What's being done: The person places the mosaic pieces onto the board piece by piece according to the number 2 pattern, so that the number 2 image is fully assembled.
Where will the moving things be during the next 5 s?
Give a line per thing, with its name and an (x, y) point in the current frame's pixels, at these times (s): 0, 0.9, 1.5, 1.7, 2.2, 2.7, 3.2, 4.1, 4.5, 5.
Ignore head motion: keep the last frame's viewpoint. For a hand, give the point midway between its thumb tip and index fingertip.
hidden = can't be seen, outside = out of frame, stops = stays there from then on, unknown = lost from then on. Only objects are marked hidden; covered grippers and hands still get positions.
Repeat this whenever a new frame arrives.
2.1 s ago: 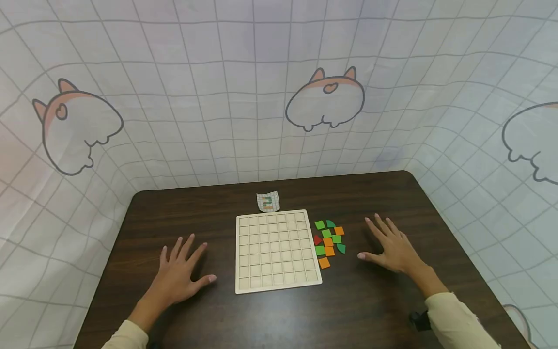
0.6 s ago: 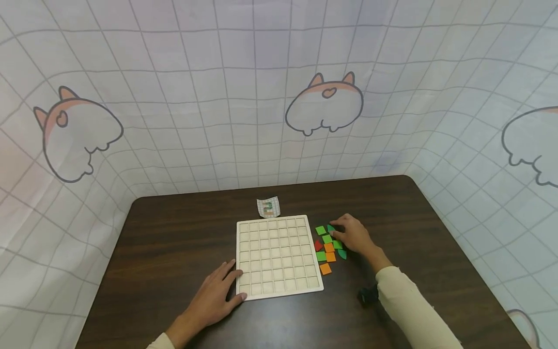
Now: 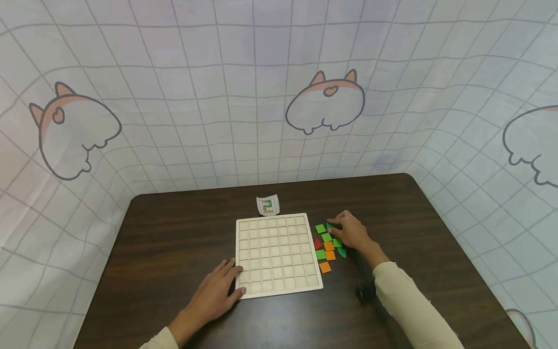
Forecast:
dark green quarter-circle tile: (330, 227) (327, 227) (325, 228) (325, 228) (317, 225) (304, 227) (296, 230) (283, 236) stops
right hand: (326, 222) (321, 225) (319, 227) (318, 227) (311, 223) (300, 225) (294, 228) (286, 230) (282, 232) (281, 232)

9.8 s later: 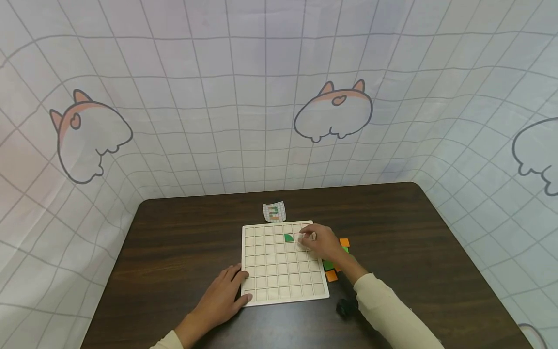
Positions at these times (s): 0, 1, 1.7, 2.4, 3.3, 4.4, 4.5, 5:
light green square tile: hidden (323, 235) (322, 235) (321, 235) (305, 236) (288, 235) stops
right hand: (298, 234) (320, 231) (318, 233) (314, 233) (301, 234) (285, 233) stops

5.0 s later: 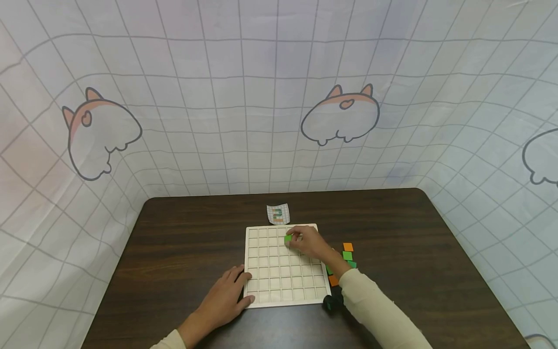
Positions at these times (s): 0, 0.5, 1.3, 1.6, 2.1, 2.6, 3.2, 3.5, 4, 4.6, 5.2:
right hand: (285, 236) (283, 237) (282, 238) (282, 238) (281, 238) (283, 237) (319, 234) (337, 236) (345, 242) stops

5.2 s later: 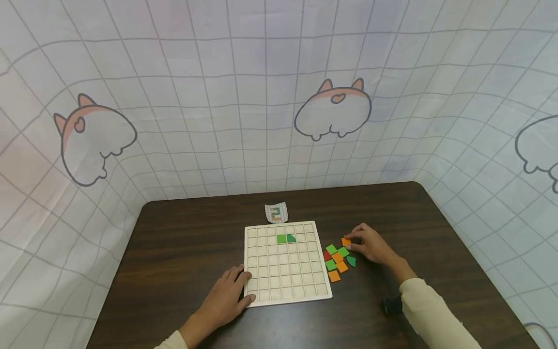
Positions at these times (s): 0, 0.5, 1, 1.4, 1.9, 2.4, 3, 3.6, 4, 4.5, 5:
orange square tile: (346, 242) (348, 242) (349, 240) (341, 237) (324, 237) (307, 234) (291, 235) (279, 237) (276, 238) stops
right hand: (343, 240) (344, 240) (344, 239) (336, 236) (321, 235) (304, 232) (288, 232) (278, 234) (275, 236) stops

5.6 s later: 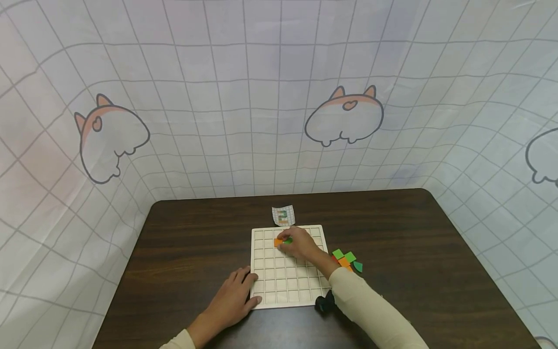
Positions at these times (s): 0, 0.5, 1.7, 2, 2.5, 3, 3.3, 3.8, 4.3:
right hand: (277, 240) (276, 240) (325, 239) (342, 244) (346, 251) stops

